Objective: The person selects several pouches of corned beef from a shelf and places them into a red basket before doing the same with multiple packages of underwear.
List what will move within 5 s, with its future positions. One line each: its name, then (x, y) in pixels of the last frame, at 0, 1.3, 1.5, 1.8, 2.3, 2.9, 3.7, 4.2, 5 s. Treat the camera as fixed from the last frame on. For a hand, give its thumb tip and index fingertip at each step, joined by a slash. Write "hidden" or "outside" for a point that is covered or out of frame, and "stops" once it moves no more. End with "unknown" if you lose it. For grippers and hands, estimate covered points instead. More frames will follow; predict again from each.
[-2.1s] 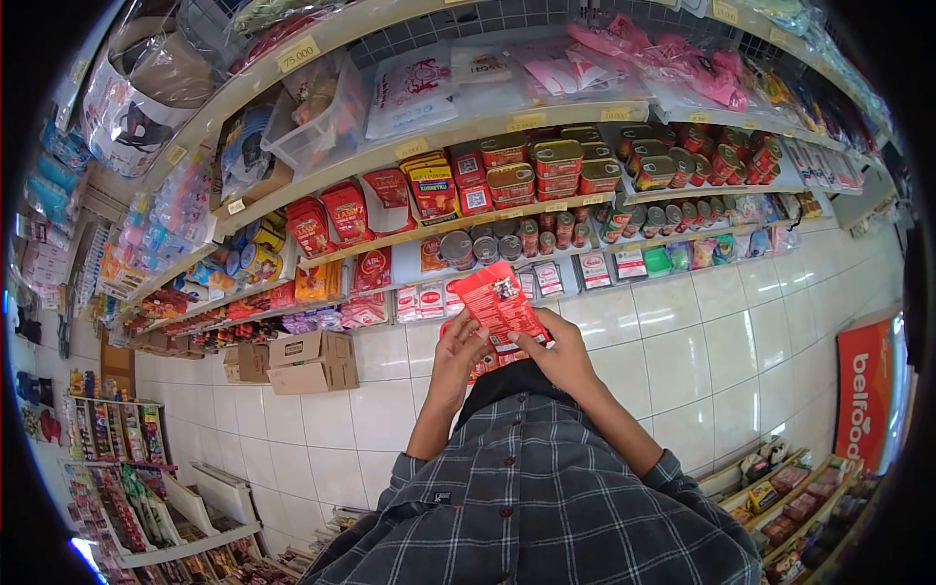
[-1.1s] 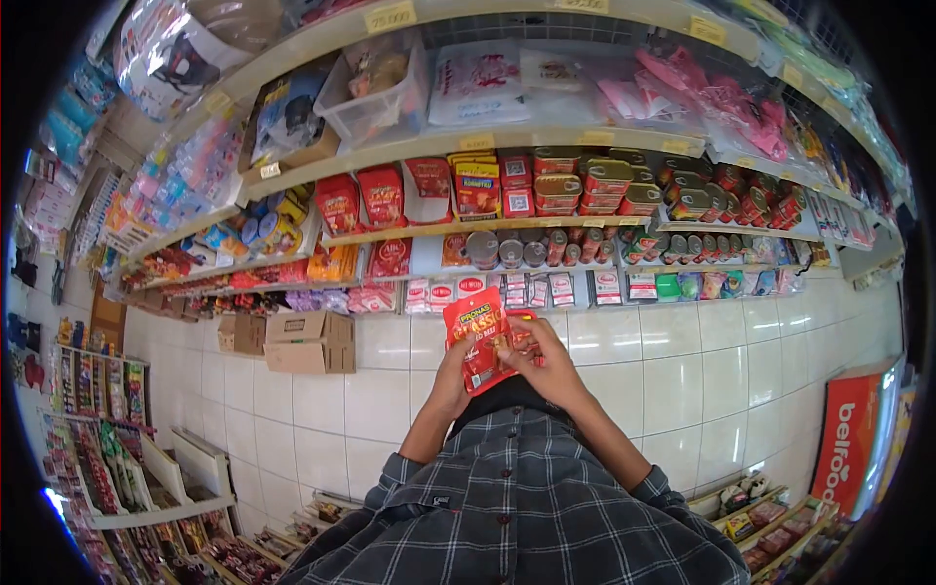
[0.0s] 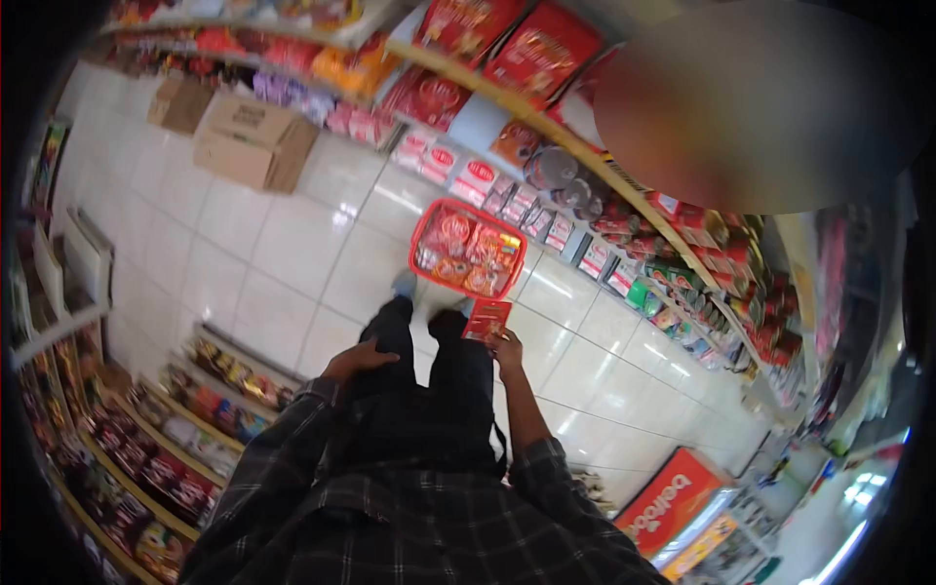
red corned beef pouch: (487, 320) (463, 232) stops
right hand: (490, 333)/(497, 324) (447, 251)/(459, 235) (443, 255)/(456, 242) (446, 248)/(460, 235) (469, 245)/(491, 239) (437, 244)/(460, 236) (448, 251)/(463, 239) (462, 255)/(481, 252) (464, 262)/(483, 253)

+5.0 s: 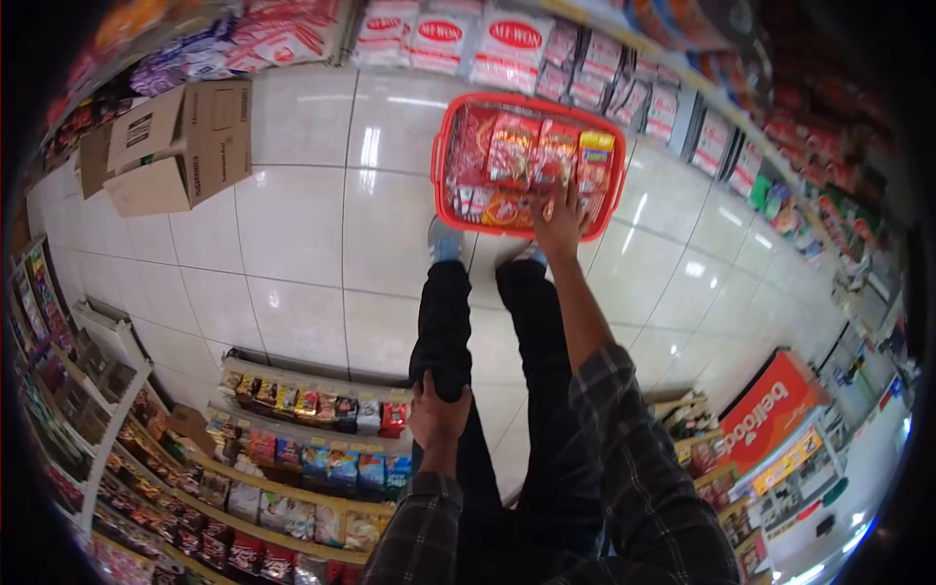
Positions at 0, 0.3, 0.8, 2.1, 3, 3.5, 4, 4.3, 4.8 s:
left hand: (465, 391)/(425, 371) (428, 358)/(396, 343) (339, 376)/(342, 366) unknown
right hand: (533, 201)/(564, 176) (525, 241)/(551, 197) unknown

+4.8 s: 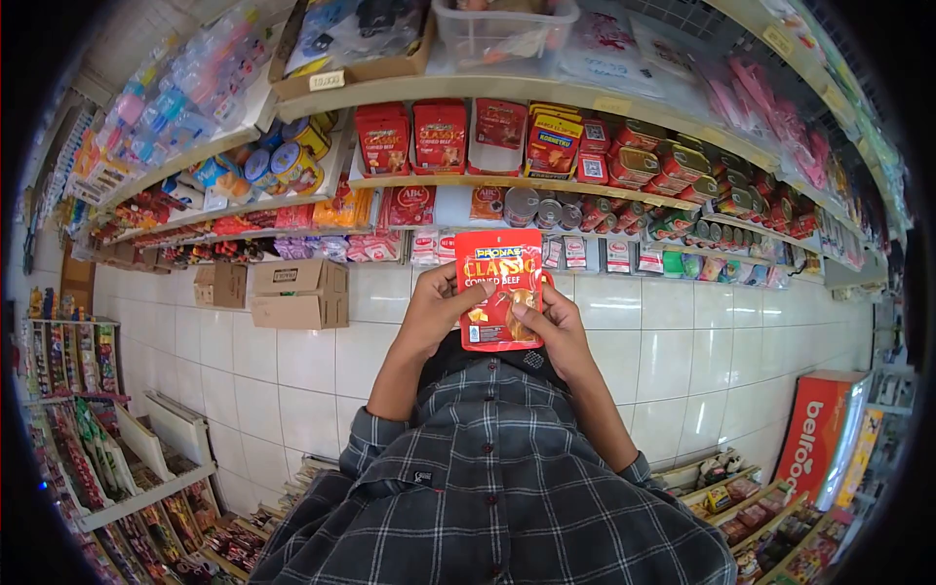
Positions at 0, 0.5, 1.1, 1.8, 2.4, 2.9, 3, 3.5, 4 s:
red corned beef pouch: (500, 290) (468, 305) (454, 320) (515, 317) (509, 308) (513, 296) stops
left hand: (491, 286)/(494, 270) (372, 299)/(376, 277) unknown
right hand: (519, 306)/(513, 288) (474, 329)/(470, 313) (451, 348)/(447, 331) (509, 332)/(510, 323) (505, 312)/(509, 307) (512, 339)/(515, 334) (498, 349)/(498, 344) (504, 398)/(505, 393) (579, 386)/(572, 381)

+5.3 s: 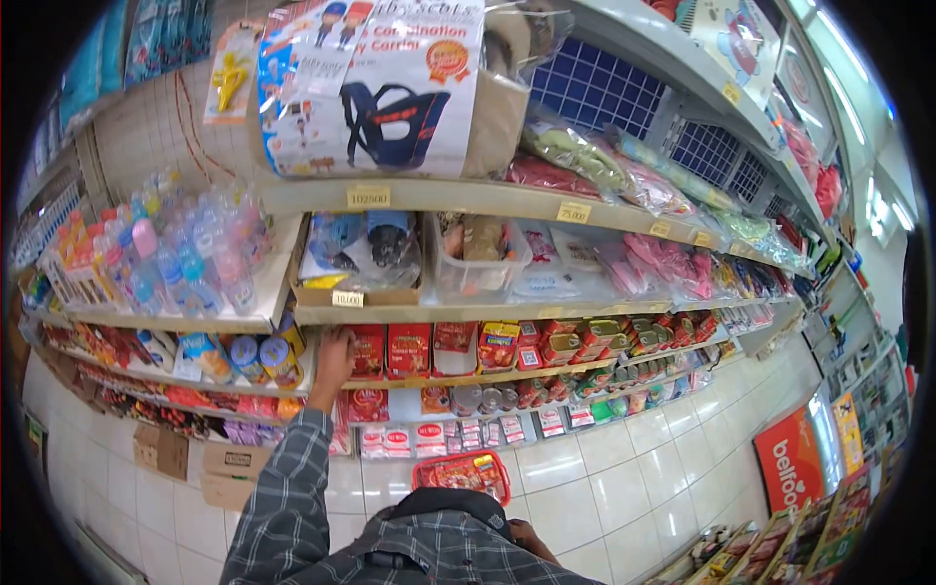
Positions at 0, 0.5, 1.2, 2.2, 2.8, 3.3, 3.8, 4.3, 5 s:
red corned beef pouch: (364, 352) (407, 401) (480, 443) (555, 441) (563, 436) (543, 437) (541, 436) (542, 438) (523, 493)
left hand: (354, 343)/(350, 341) (384, 382)/(380, 382) (493, 447)/(491, 439) (586, 438)/(579, 432) (595, 432)/(590, 424) (582, 433)/(577, 424) (581, 428)/(574, 419) (544, 437)/(539, 431) (517, 556)/(469, 562)
right hand: (501, 523)/(500, 527) (476, 442)/(472, 433) (507, 446)/(497, 442) (599, 437)/(587, 435) (611, 433)/(599, 428) (597, 439)/(582, 432) (598, 438)/(584, 430) (586, 434)/(579, 430) (526, 495)/(525, 493)

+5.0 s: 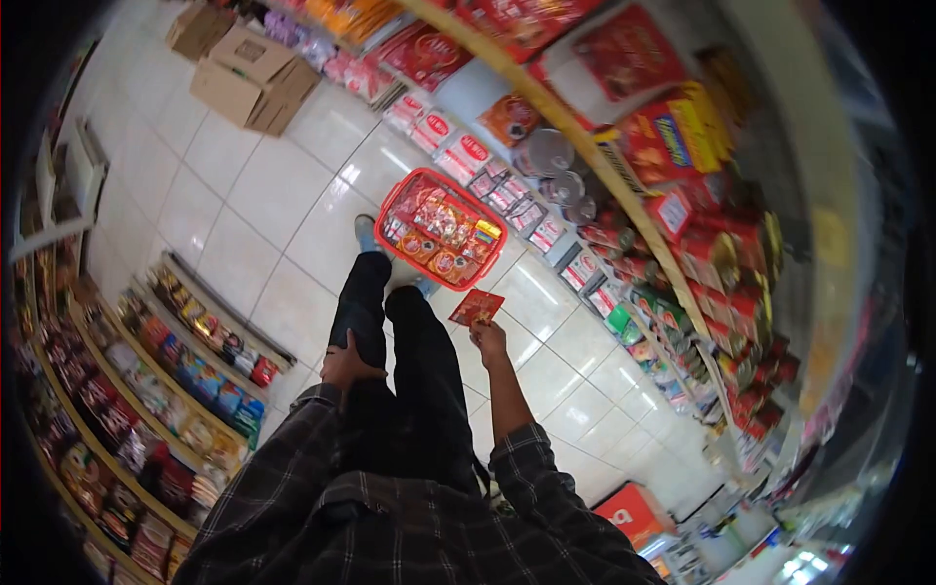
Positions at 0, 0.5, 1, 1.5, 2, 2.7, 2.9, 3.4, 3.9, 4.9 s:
red corned beef pouch: (477, 309) (473, 251) (469, 241) (469, 241) hidden hidden hidden hidden hidden hidden
red corned beef pouch: outside outside outside outside outside outside outside outside (303, 58) (464, 255)
left hand: (385, 376)/(343, 327) (378, 371)/(340, 335) (378, 371)/(340, 333) (365, 300)/(366, 292) (416, 10)/outside outside outside unknown
right hand: (472, 322)/(476, 318) (467, 267)/(472, 263) (431, 338)/(435, 329) (486, 381)/(478, 376) (457, 385)/(448, 377) (408, 354)/(400, 346) (412, 353)/(407, 344) (460, 267)/(489, 245) (256, 168)/(283, 122) (466, 250)/(449, 259)

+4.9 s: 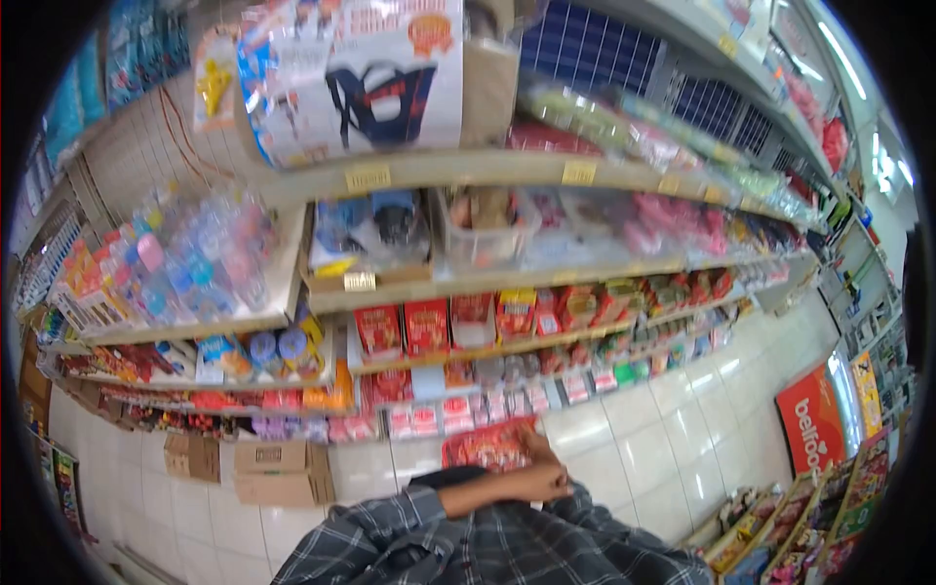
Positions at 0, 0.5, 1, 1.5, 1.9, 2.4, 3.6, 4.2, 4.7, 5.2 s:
red corned beef pouch: (512, 436) (555, 449) (518, 453) (488, 434) (496, 405) (476, 431) (570, 414) (599, 416) (610, 412) (616, 397)
left hand: (573, 492)/(555, 491) (576, 494)/(566, 494) (566, 454)/(555, 456) (558, 484)/(553, 487) (464, 427)/(466, 432) (468, 440)/(470, 433) (581, 415)/(577, 408) (601, 404)/(596, 399) (618, 406)/(613, 399) (613, 400)/(600, 390)
right hand: (509, 430)/(508, 440) (518, 453)/(520, 463) (519, 454)/(527, 458) (508, 442)/(507, 439) (510, 425)/(505, 416) (488, 443)/(483, 434) (590, 428)/(579, 425) (617, 428)/(604, 428) (627, 422)/(613, 423) (636, 406)/(630, 402)

